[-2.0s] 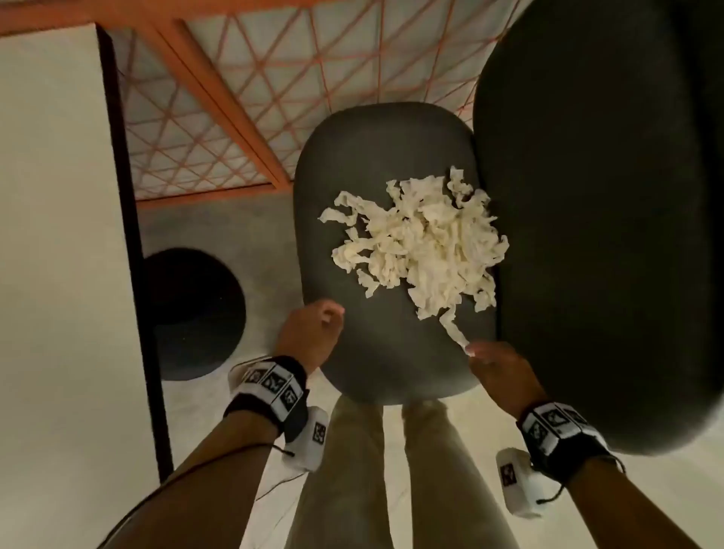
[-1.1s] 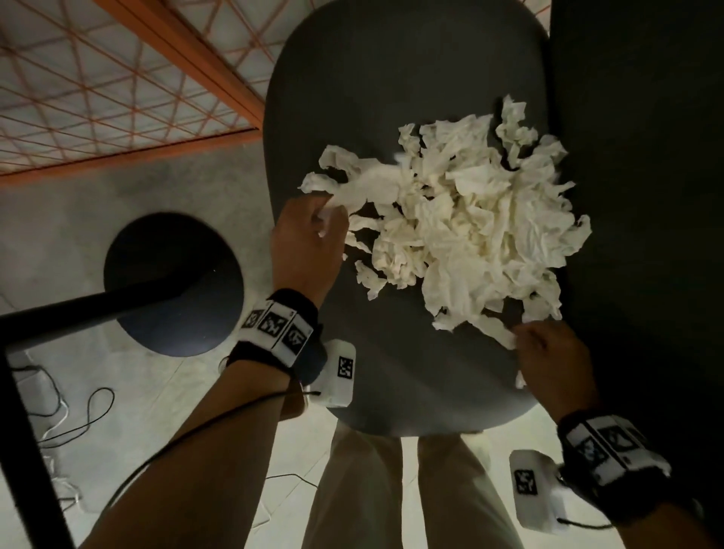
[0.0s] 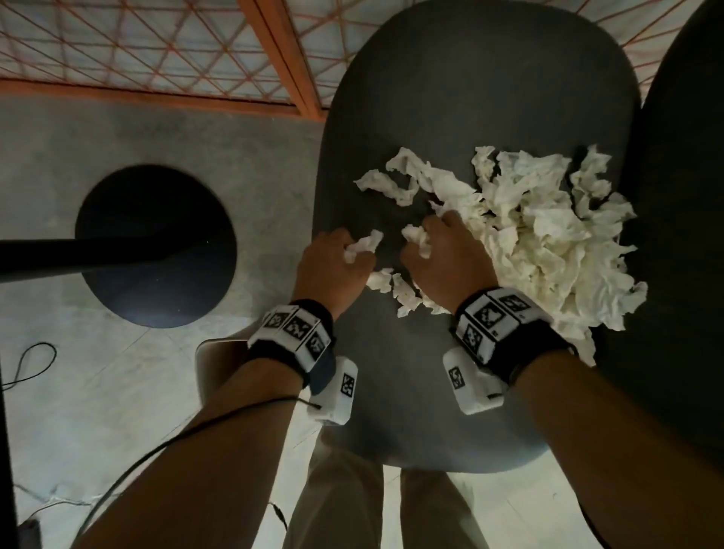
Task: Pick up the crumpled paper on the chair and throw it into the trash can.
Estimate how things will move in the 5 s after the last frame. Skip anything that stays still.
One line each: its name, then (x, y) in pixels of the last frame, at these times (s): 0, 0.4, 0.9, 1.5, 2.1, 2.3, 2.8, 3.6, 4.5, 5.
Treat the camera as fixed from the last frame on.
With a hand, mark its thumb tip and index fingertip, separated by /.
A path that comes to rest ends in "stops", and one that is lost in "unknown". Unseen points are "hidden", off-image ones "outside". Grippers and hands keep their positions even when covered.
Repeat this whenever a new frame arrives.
crumpled white paper: (363, 246) (361, 221) (380, 222) (402, 297) (383, 355) (385, 382) (441, 411) (370, 470) (272, 405) (245, 386)
crumpled white paper: (416, 238) (471, 187) (482, 177) (591, 307) (608, 371) (568, 360) (637, 397) (517, 412) (287, 395) (270, 368)
left hand: (368, 252)/(358, 254) (371, 197)/(365, 187) (372, 221)/(364, 228) (422, 307)/(402, 281) (399, 320)/(408, 317) (419, 336)/(422, 333) (451, 394)/(479, 385) (378, 492)/(384, 473) (233, 442)/(250, 457) (246, 403)/(241, 382)
right hand: (407, 244)/(419, 234) (467, 200)/(473, 171) (473, 174)/(478, 179) (554, 287)/(581, 326) (604, 366)/(623, 352) (571, 366)/(584, 355) (649, 385)/(637, 426) (489, 423)/(484, 430) (237, 430)/(269, 432) (233, 382)/(243, 373)

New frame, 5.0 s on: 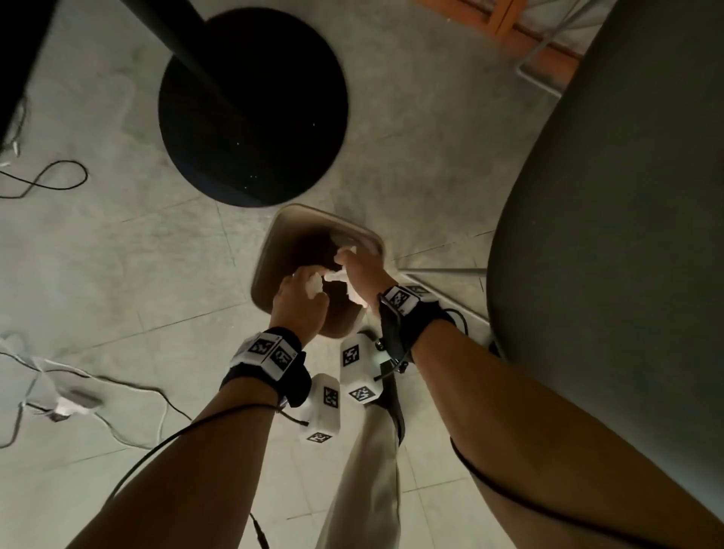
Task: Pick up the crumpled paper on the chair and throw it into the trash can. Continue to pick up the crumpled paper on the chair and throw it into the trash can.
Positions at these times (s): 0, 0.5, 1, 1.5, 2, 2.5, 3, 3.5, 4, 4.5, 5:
crumpled white paper: (313, 285) (330, 276) stops
crumpled white paper: (348, 278) (350, 260) stops
left hand: (322, 296)/(323, 270) (324, 299)/(318, 263) (716, 254)/outside outside outside outside outside outside outside outside outside
right hand: (330, 253)/(335, 257) (354, 283)/(345, 265) outside outside outside outside outside outside outside outside outside

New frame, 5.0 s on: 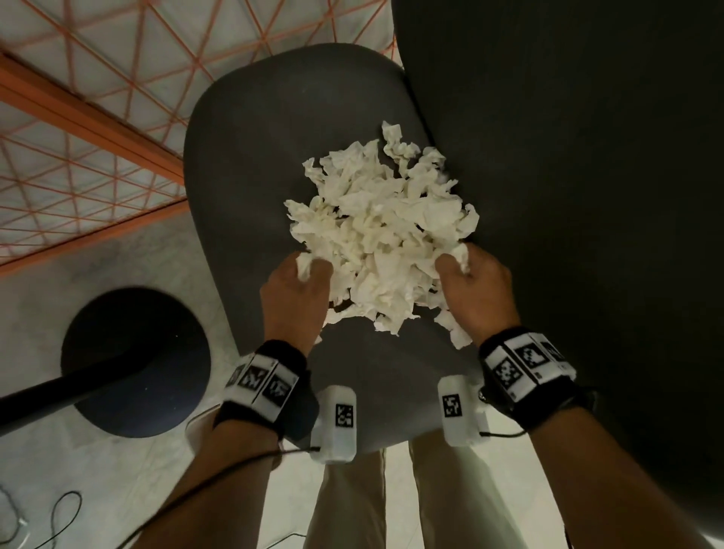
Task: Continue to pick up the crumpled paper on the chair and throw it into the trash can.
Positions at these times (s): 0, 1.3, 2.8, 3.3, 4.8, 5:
crumpled white paper: (305, 268) (320, 336) (260, 445) (245, 534) (216, 471) (227, 465)
crumpled white paper: (456, 260) (452, 314) (394, 337) (353, 390) (257, 406) (253, 402)
left hand: (322, 261)/(324, 279) (327, 328)/(320, 341) (266, 433)/(263, 409) (234, 499)/(279, 520) (233, 461)/(199, 455) (230, 460)/(190, 459)
right hand: (442, 256)/(437, 262) (419, 315)/(426, 304) (360, 350)/(346, 349) (306, 478)/(309, 466) (233, 442)/(219, 422) (230, 452)/(217, 429)

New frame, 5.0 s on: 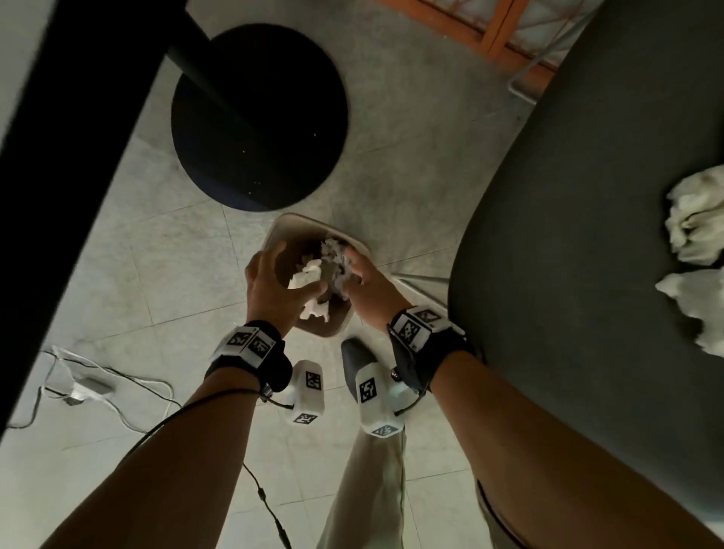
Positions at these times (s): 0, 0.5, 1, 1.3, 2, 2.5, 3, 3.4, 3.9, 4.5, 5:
left hand: (321, 287)/(281, 246) (399, 297)/(395, 277) outside outside outside outside outside outside outside outside outside
right hand: (341, 280)/(340, 245) (472, 299)/(451, 277) outside outside outside outside outside outside outside outside outside

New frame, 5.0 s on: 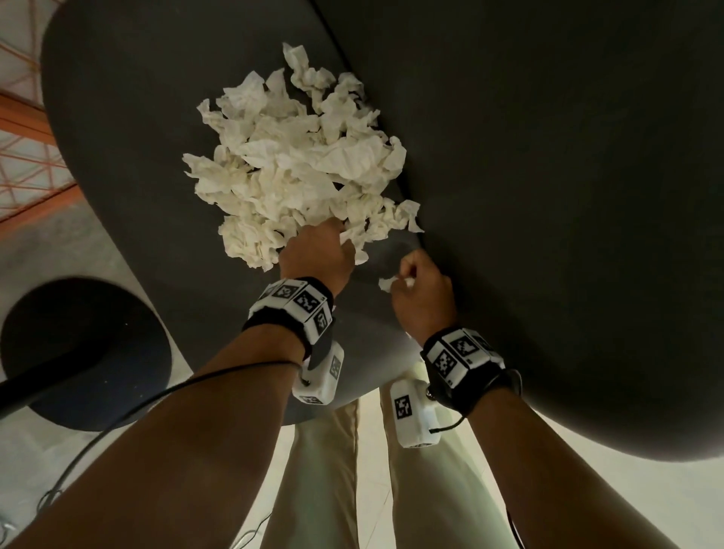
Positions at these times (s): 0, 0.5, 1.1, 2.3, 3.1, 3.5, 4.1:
crumpled white paper: (321, 309) (316, 302) (313, 309) (269, 355) (265, 456) (247, 494) hidden
crumpled white paper: (395, 283) (383, 239) (367, 245) (378, 289) (322, 332) (282, 384) (258, 414)
left hand: (352, 237)/(343, 221) (322, 262)/(315, 256) (300, 268)/(300, 264) (225, 306)/(257, 335) (229, 481)/(219, 481) (221, 536)/(212, 530) (197, 498)/(232, 507)
right hand: (401, 282)/(401, 280) (365, 239)/(370, 215) (355, 238)/(361, 240) (350, 297)/(343, 289) (223, 373)/(261, 397) (239, 481)/(225, 469) (167, 494)/(213, 488)

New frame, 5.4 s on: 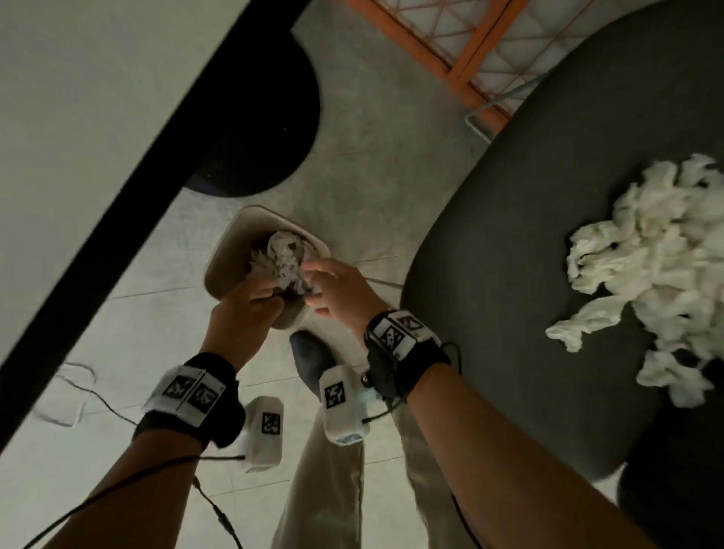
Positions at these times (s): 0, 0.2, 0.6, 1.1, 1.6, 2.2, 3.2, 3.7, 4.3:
crumpled white paper: (592, 254) (592, 254) (592, 254) (595, 252) (626, 264) (613, 260) (567, 244) (645, 200) (662, 262)
twisted white paper strip: (585, 323) (585, 323) (585, 323) (581, 325) (641, 405) (603, 350) (592, 268) (615, 387) (646, 383)
left hand: (284, 300)/(280, 282) (347, 315)/(355, 302) (575, 304)/(592, 293) (604, 254)/(596, 229) (629, 265)/(644, 252) (642, 277)/(635, 242) (596, 238)/(600, 231) (666, 209)/(680, 198) (711, 267)/(692, 260)
right hand: (311, 276)/(298, 265) (398, 290)/(379, 280) (623, 334)/(631, 320) (621, 313)/(622, 309) (691, 338)/(707, 325) (646, 309)/(639, 310) (619, 264)/(613, 275) (676, 376)/(686, 353) (685, 381)/(669, 385)

